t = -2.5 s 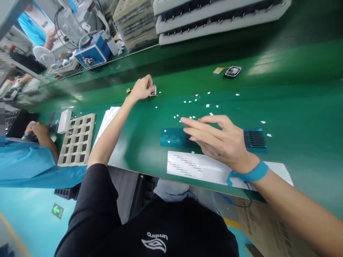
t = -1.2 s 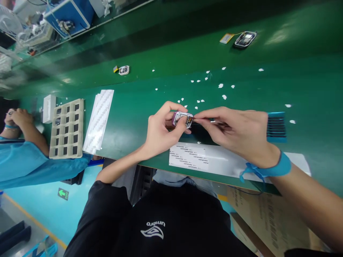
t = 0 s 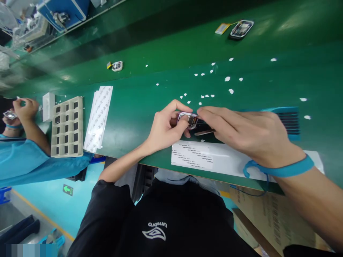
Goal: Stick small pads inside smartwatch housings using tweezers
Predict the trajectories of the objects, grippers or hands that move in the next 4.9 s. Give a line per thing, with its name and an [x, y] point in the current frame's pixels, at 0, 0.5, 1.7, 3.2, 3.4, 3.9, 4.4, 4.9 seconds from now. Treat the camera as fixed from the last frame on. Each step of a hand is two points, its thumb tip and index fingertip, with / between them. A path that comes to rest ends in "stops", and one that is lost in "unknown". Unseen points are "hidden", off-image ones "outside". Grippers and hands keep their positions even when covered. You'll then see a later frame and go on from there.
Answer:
metal tweezers: [206, 132] [224, 125] hidden [263, 172] [263, 174] [264, 172] [255, 139] [248, 116]
purple smartwatch housing: [188, 121] [190, 123] [185, 158] [206, 167] [210, 166] [210, 165] [205, 157] [199, 130]
left hand: [190, 117]/[189, 115] [192, 120]/[183, 123] [196, 158]/[195, 158] [208, 175]/[215, 160] [213, 175]/[216, 158] [214, 177]/[216, 157] [201, 158]/[210, 151] [195, 130]/[198, 129]
right hand: [214, 118]/[194, 118] [202, 120]/[189, 117] unknown

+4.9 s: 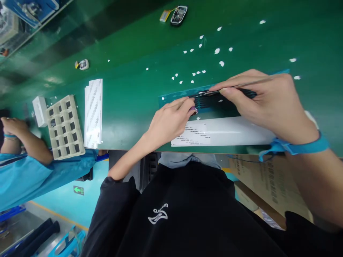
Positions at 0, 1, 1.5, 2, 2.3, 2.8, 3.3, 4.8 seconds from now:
metal tweezers: [238, 86] [225, 67] [200, 105] [202, 109] [199, 111] [200, 104] [204, 95] hidden
purple smartwatch housing: [193, 110] [155, 76] [157, 79] [158, 83] [158, 83] [155, 78] [159, 78] [99, 49]
black smartwatch housing: [179, 15] [179, 15] [179, 15] [179, 15] [179, 15] [179, 15] [179, 15] [148, 47]
left hand: [190, 110]/[193, 109] [156, 79]/[161, 78] [158, 84]/[155, 91] [164, 85]/[160, 94] [163, 85]/[159, 93] [164, 81]/[158, 88] [169, 79]/[159, 82] [147, 44]/[141, 41]
right hand: [218, 91]/[208, 95] [208, 68]/[196, 62] [197, 101]/[181, 100] [196, 111]/[177, 106] [196, 107]/[175, 107] [195, 99]/[176, 93] [198, 92]/[182, 82] [220, 71]/[201, 72]

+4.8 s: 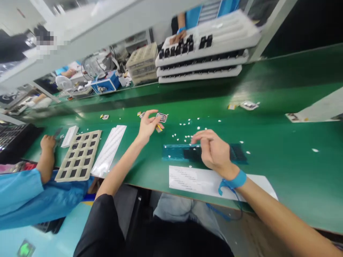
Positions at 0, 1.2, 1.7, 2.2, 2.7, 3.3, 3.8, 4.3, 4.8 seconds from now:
metal tweezers: hidden [198, 157] [195, 162] [193, 162] [197, 158] [209, 142] [234, 188] [231, 188] [234, 163]
black smartwatch housing: [162, 118] [174, 147] [174, 149] [174, 149] [172, 149] [181, 170] [185, 168] [183, 171] [181, 166]
left hand: [162, 117]/[159, 114] [183, 149]/[180, 147] [182, 149]/[185, 150] [179, 150]/[178, 147] [179, 151]/[175, 154] [188, 176]/[189, 176] [188, 177]/[188, 176] [188, 176]/[187, 176] [189, 170]/[192, 168]
right hand: [199, 139]/[189, 137] [188, 147]/[183, 147] [193, 146]/[182, 142] [191, 152]/[179, 148] [181, 152]/[176, 152] [199, 134]/[195, 153] [214, 182]/[211, 187] [214, 184]/[210, 189] [221, 159]/[219, 166]

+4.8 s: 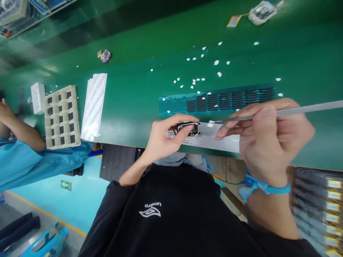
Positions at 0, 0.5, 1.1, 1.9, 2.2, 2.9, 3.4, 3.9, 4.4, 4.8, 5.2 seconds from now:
metal tweezers: [279, 113] [248, 117] [250, 115] [250, 115] [257, 107] [231, 89] [229, 92] [245, 69] [201, 118] [196, 124] [198, 125]
black smartwatch housing: [188, 129] [199, 125] [203, 124] [202, 124] [202, 122] [191, 113] [189, 112] [187, 116] [156, 88] [156, 92] [157, 94]
left hand: [193, 126]/[197, 124] [205, 147]/[216, 131] [203, 145]/[212, 129] [201, 142]/[209, 127] [193, 129]/[205, 121] [185, 115]/[192, 113] [185, 112]/[193, 110] [187, 113]/[194, 114] [166, 90]/[164, 95] [167, 94]/[160, 103] [169, 96]/[162, 105]
right hand: [258, 109]/[242, 118] [224, 115]/[216, 126] [220, 114]/[211, 126] [214, 119]/[207, 128] [243, 98]/[224, 106] [207, 98]/[203, 100] [208, 100]/[200, 99] [213, 70]/[206, 66] [188, 110]/[177, 107] [183, 109]/[171, 112] [188, 110]/[171, 113]

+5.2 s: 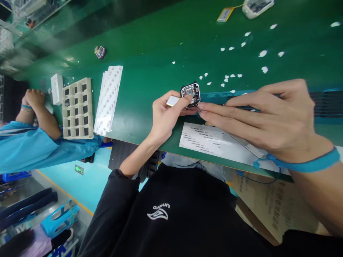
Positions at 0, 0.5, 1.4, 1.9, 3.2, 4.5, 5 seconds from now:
metal tweezers: [230, 133] [225, 138] [251, 128] [256, 120] [262, 108] [233, 123] [216, 129]
black smartwatch housing: [190, 95] [192, 94] [196, 92] [185, 72] [139, 37] stops
white smartwatch housing: [258, 6] [258, 6] [258, 6] [258, 6] [233, 95] [205, 111] [202, 111]
left hand: [193, 93]/[183, 104] [195, 92]/[183, 104] [196, 91]/[188, 81] [185, 75]/[177, 62] [241, 91]/[233, 87] [209, 107]/[216, 105] [207, 109]/[201, 106]
right hand: [217, 113]/[195, 115] [212, 115]/[192, 120] [225, 118]/[214, 108] [225, 110]/[230, 91] [230, 104]/[232, 103] [230, 99]/[215, 93] [225, 110]/[203, 105]

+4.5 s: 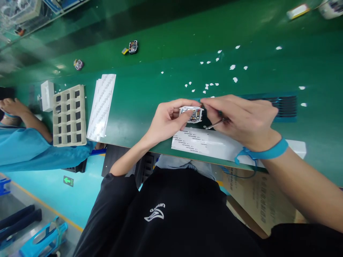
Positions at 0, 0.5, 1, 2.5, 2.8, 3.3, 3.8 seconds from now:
metal tweezers: [214, 124] [202, 130] [223, 101] [279, 151] [272, 145] [268, 142] [272, 101]
white smartwatch housing: [191, 114] [189, 115] [197, 122] [193, 142] [212, 150] [215, 151] [208, 126]
left hand: [194, 111]/[200, 110] [193, 113]/[188, 110] [208, 123]/[190, 121] [198, 140]/[198, 134] [210, 155]/[218, 141] [216, 156]/[221, 140] [204, 128]/[214, 126]
right hand: [211, 104]/[198, 99] [208, 113]/[190, 110] [195, 117]/[194, 117] [258, 142]/[244, 152] [249, 134]/[235, 145] [243, 134]/[233, 146] [243, 102]/[230, 108]

